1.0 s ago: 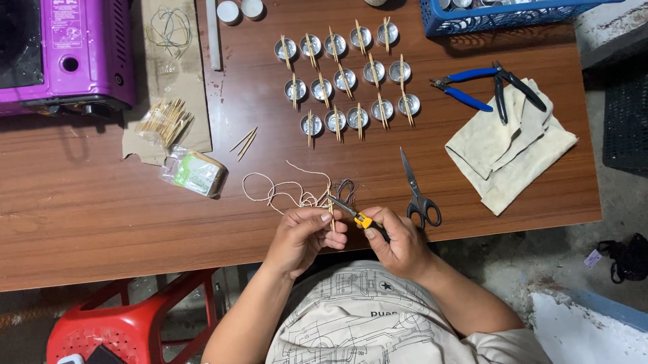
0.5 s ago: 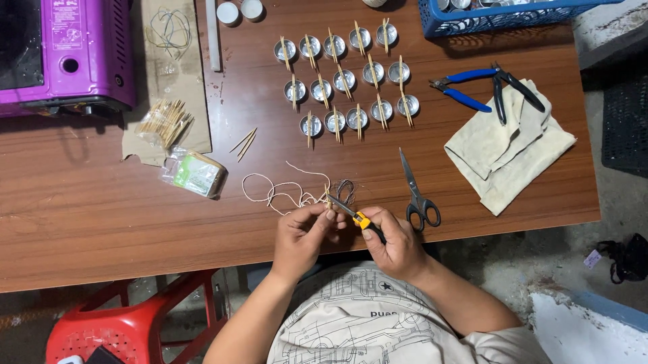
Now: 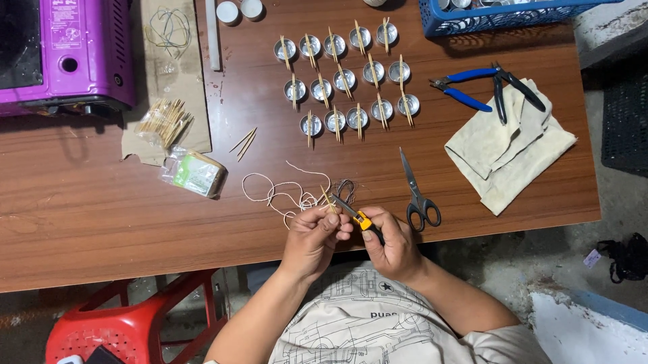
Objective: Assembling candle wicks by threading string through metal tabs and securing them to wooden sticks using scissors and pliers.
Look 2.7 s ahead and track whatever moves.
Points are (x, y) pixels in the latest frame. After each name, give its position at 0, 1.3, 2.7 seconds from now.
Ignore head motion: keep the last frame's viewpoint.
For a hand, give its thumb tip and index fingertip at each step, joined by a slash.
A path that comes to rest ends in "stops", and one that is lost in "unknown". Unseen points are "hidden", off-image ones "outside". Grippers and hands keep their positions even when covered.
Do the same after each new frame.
yellow and black needle-nose pliers: (361, 219) (383, 179) (382, 181)
pair of wooden toothpicks: (329, 201) (323, 194) (356, 237)
left hand: (337, 213)/(341, 208) (327, 208)/(330, 199) (352, 252)/(360, 250)
right hand: (365, 227)/(369, 231) (376, 191)/(392, 194) (357, 237)/(352, 236)

